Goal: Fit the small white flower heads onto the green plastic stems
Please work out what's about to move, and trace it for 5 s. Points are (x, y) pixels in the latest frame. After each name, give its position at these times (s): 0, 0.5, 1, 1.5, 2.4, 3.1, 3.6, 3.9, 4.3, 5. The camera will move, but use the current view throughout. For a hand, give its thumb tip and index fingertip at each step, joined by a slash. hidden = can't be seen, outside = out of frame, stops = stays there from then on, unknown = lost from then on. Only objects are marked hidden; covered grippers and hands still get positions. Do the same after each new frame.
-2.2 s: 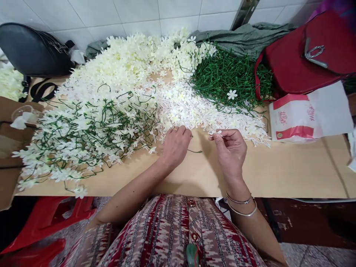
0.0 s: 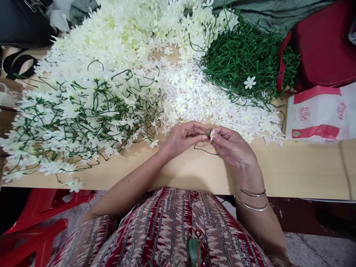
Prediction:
forked green plastic stem: (202, 150) (198, 151) (200, 151) (200, 147) (187, 145) stops
small white flower head: (212, 134) (209, 135) (208, 134) (206, 129) (206, 138) stops
left hand: (209, 139)/(208, 133) (207, 136)/(207, 137) (206, 136)/(205, 137) (202, 132)/(200, 131) (197, 126)/(200, 119) (193, 122)/(188, 119) (190, 118)/(188, 116) (190, 119)/(186, 112) (190, 118)/(184, 118) (195, 123)/(194, 122)
right hand: (211, 136)/(211, 136) (207, 137)/(209, 137) (205, 136)/(208, 136) (223, 127)/(219, 128) (214, 117)/(214, 112) (220, 113)/(217, 114) (223, 111)/(223, 114) (218, 113)/(218, 107) (204, 121)/(204, 122) (198, 122)/(199, 125)

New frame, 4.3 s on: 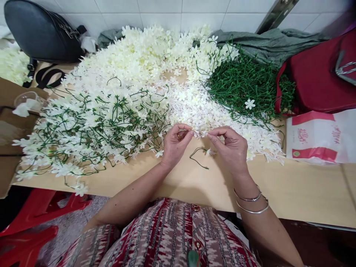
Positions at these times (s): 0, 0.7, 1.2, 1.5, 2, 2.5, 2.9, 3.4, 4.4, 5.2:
forked green plastic stem: (192, 156) (192, 156) (192, 156) (192, 156) (192, 156) (206, 160) (198, 154) (203, 152) (199, 157) (202, 154)
small white flower head: (210, 152) (210, 152) (210, 152) (210, 152) (210, 152) (210, 152) (208, 158) (212, 153) (201, 162) (208, 156)
small white flower head: (195, 132) (201, 134) (204, 134) (205, 134) (217, 129) (235, 126) (220, 140) (214, 143) (210, 144) (211, 141)
left hand: (196, 132)/(190, 131) (200, 136)/(199, 135) (203, 138)/(202, 137) (206, 140)/(203, 131) (202, 138)/(204, 135) (214, 168)/(211, 168) (207, 142)/(204, 142) (209, 144)/(206, 145) (208, 144)/(205, 148) (207, 142)/(205, 143)
right hand: (209, 135)/(209, 136) (203, 136)/(204, 138) (206, 135)/(204, 134) (207, 135)/(207, 135) (216, 131)/(221, 131) (234, 126)/(239, 126) (217, 139)/(217, 137) (213, 143)/(212, 143) (207, 145)/(210, 147) (210, 141)/(211, 142)

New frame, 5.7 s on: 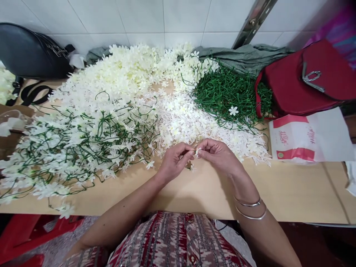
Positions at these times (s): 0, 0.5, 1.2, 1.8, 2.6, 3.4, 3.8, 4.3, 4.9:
forked green plastic stem: (189, 162) (152, 153) hidden hidden hidden hidden hidden hidden hidden
small white flower head: (191, 166) (152, 146) hidden hidden hidden hidden hidden hidden hidden
small white flower head: hidden hidden hidden hidden hidden (196, 139) (200, 147) (195, 136) (187, 122)
left hand: (196, 153)/(194, 156) (154, 129)/(170, 126) (139, 124)/(164, 120) (173, 134)/(181, 132) (116, 100)/(150, 98) (197, 141)/(196, 138) (203, 148)/(202, 148) (198, 140)/(200, 133) (189, 124)/(188, 127)
right hand: (196, 152)/(198, 152) (209, 142)/(205, 138) (213, 137)/(212, 134) (212, 137)/(210, 134) (215, 136)/(213, 134) (216, 137)/(216, 136) (222, 132)/(221, 132) (228, 131)/(226, 126) (223, 134)/(217, 133)

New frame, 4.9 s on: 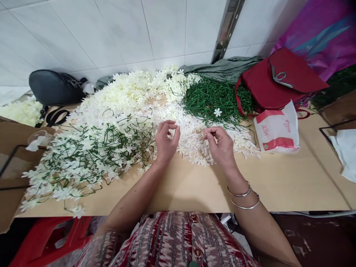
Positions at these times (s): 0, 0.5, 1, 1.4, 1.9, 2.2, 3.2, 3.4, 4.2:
small white flower head: (176, 126) (190, 139) (189, 139) (192, 139) (194, 140) (193, 142) (199, 138) (199, 136) (196, 140)
left hand: (178, 128)/(178, 130) (190, 138)/(186, 141) (188, 139)/(188, 143) (192, 143)/(191, 144) (193, 145)/(192, 141) (191, 145)/(193, 143) (193, 120)/(193, 115) (198, 105)/(197, 101) (185, 142)/(185, 143)
right hand: (208, 133)/(204, 133) (199, 138)/(201, 138) (192, 143)/(190, 143) (193, 142)/(194, 142) (195, 142)/(195, 144) (195, 142)/(194, 140) (200, 137)/(200, 139) (199, 137)/(199, 140) (194, 141)/(199, 141)

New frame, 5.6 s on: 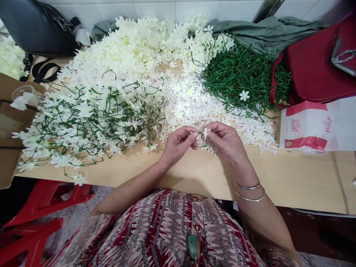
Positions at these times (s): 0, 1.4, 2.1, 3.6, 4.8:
small white flower head: (205, 133) (196, 134) (200, 134) (210, 166) (210, 166)
forked green plastic stem: (199, 135) (194, 144) (196, 144) (193, 159) (193, 159)
left hand: (201, 134)/(200, 135) (198, 135)/(195, 140) (198, 135)/(196, 140) (197, 141)/(198, 142) (194, 133)/(191, 134)
right hand: (203, 134)/(204, 132) (196, 135)/(199, 136) (198, 134)/(201, 135) (231, 122)/(232, 123) (219, 127)/(218, 127)

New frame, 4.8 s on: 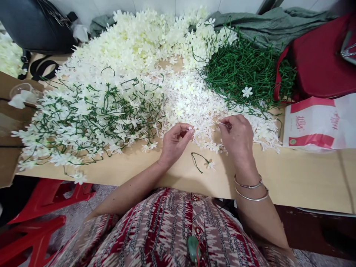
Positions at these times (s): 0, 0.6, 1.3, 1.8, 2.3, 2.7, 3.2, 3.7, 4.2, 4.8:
forked green plastic stem: (194, 157) (194, 157) (194, 157) (194, 157) (194, 157) (194, 157) (194, 157) (194, 157) (194, 157) (204, 163)
small white flower head: (191, 129) (192, 128) (195, 128) (196, 130) (195, 129) (196, 129) (197, 129) (207, 129) (230, 119) (229, 116)
left hand: (195, 131)/(192, 132) (192, 129)/(193, 128) (194, 130)/(194, 126) (195, 132)/(197, 127) (195, 132)/(196, 128) (195, 131)/(193, 131) (196, 131)/(195, 131) (196, 132)/(196, 130) (203, 142)/(206, 140) (204, 175)/(205, 174)
right hand: (220, 124)/(219, 125) (216, 122)/(214, 121) (199, 130)/(200, 133) (197, 130)/(199, 132) (196, 131)/(199, 132) (196, 131)/(199, 132) (197, 131)/(203, 129) (207, 126)/(210, 126) (233, 113)/(239, 115) (230, 113)/(236, 114)

